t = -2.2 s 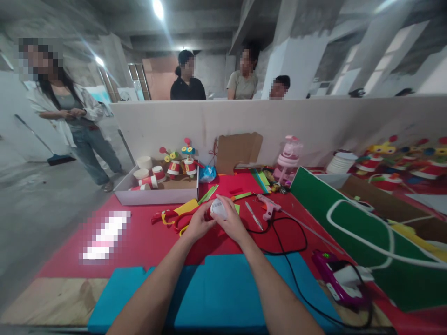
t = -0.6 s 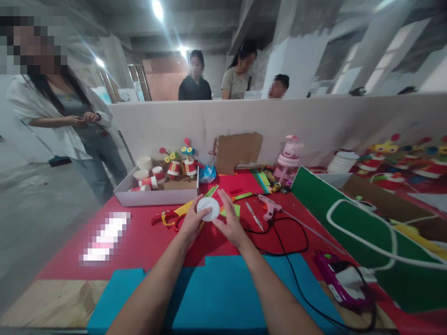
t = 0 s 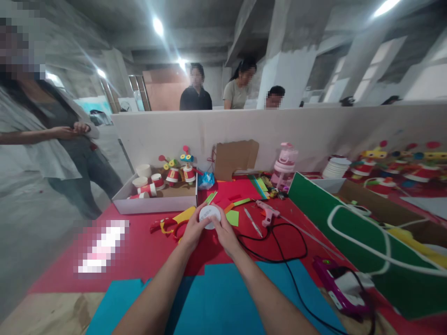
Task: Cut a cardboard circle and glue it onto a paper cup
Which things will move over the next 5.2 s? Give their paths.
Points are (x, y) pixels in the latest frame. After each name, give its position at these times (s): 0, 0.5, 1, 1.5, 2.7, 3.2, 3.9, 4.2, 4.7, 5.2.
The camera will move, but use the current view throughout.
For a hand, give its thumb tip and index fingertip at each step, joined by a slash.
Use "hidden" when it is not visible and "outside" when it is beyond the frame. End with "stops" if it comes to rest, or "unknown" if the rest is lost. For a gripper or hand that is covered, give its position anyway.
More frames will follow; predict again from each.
pink hot glue gun: (268, 211) (268, 211) (268, 211) (268, 211) (268, 211) (268, 210) (247, 197) (237, 205) stops
left hand: (211, 216)/(206, 203) (208, 213)/(208, 205) (209, 213)/(210, 206) (210, 213)/(211, 208) (212, 218)/(207, 204) (208, 217)/(205, 203) (208, 218)/(205, 205) (214, 221)/(210, 209) stops
right hand: (214, 215)/(213, 203) (217, 214)/(214, 204) (218, 213)/(214, 205) (217, 214)/(213, 206) (218, 212)/(217, 203) (261, 215)/(269, 215) (234, 207)/(236, 210) (220, 213)/(221, 205) (216, 213)/(217, 208) (216, 212)/(216, 209)

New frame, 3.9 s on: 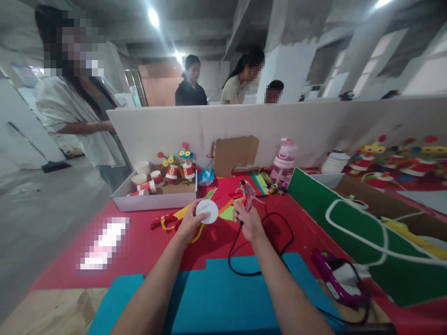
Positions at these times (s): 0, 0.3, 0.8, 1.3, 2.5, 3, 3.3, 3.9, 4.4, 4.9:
red paper cup with white round end: (207, 211) (212, 215) (215, 215) (214, 214) (192, 207) stops
pink hot glue gun: (248, 193) (238, 201) (235, 202) (234, 201) (231, 199) (230, 200) stops
left hand: (209, 214)/(205, 202) (215, 217)/(211, 205) (217, 216)/(214, 205) (216, 215)/(214, 207) (193, 207)/(197, 200) (194, 208)/(198, 201) (195, 209)/(198, 201) (194, 208)/(197, 199) stops
right hand: (235, 203)/(236, 205) (221, 208)/(222, 201) (217, 209)/(217, 204) (217, 208)/(217, 205) (234, 203)/(230, 208) stops

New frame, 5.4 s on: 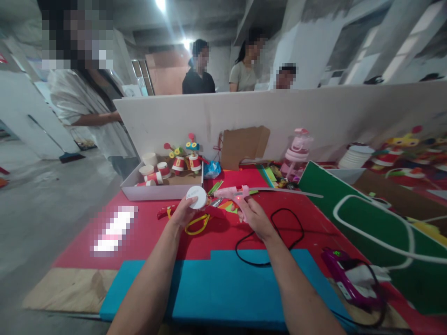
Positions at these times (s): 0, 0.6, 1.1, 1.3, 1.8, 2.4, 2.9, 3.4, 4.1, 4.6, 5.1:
red paper cup with white round end: (196, 198) (195, 196) (194, 195) (194, 195) (193, 194) (193, 195) (193, 194) (193, 195) (209, 209) (217, 221) (220, 208)
pink hot glue gun: (235, 195) (234, 194) (230, 196) (230, 195) (226, 197) (225, 198) (222, 199) (220, 201) (245, 190) (233, 197) (240, 192)
left hand: (197, 198)/(201, 188) (197, 196)/(199, 188) (195, 194)/(198, 189) (195, 193)/(198, 188) (194, 193)/(198, 190) (194, 192)/(196, 189) (194, 192)/(196, 189) (194, 192)/(196, 190) (211, 211)/(211, 194) (218, 225)/(216, 197) (221, 207)/(213, 192)
right hand: (238, 198)/(235, 203) (237, 199)/(233, 202) (234, 201)/(229, 199) (233, 200)/(229, 198) (230, 202)/(226, 200) (227, 205)/(224, 201) (224, 206)/(222, 202) (223, 208)/(221, 200) (232, 201)/(236, 201) (224, 209)/(221, 205) (225, 204)/(227, 197)

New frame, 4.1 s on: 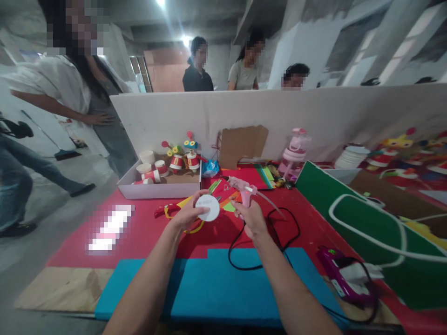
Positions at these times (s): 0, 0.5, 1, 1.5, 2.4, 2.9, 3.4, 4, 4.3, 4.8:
red paper cup with white round end: (207, 207) (215, 220) (218, 207) (209, 202) (201, 206) stops
pink hot glue gun: (243, 189) (231, 196) (238, 191) (242, 188) (234, 205) stops
left hand: (209, 209)/(209, 193) (216, 224)/(214, 196) (218, 206)/(211, 191) (211, 206)/(205, 185) (199, 218)/(204, 187) (198, 216)/(204, 187) (197, 216)/(203, 187) (197, 216)/(203, 187) (197, 216)/(203, 186) (196, 215)/(199, 185)
right hand: (230, 200)/(233, 199) (222, 207)/(219, 204) (223, 203)/(224, 196) (236, 196)/(232, 193) (233, 213)/(233, 210) (231, 213)/(230, 210) (231, 212)/(230, 210) (232, 212)/(230, 210) (233, 211)/(234, 214) (234, 211)/(233, 209)

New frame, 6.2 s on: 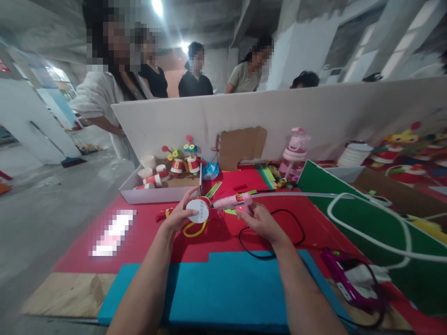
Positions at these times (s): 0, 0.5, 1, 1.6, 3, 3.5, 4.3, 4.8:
red paper cup with white round end: (198, 210) (198, 206) (199, 204) (196, 201) (194, 198) (197, 200) (207, 203) (213, 208)
pink hot glue gun: (236, 202) (236, 199) (236, 197) (232, 199) (262, 195) (268, 196) (268, 201) (268, 201)
left hand: (198, 212)/(198, 187) (197, 207)/(199, 189) (197, 203)/(204, 193) (195, 200)/(202, 195) (193, 198)/(195, 193) (196, 199)/(198, 197) (209, 203)/(206, 191) (215, 209)/(206, 192)
right hand: (237, 211)/(241, 215) (235, 208)/(237, 213) (235, 206)/(235, 214) (230, 206)/(231, 215) (258, 196)/(257, 204) (267, 198)/(271, 204) (217, 208)/(223, 194) (219, 209)/(221, 196)

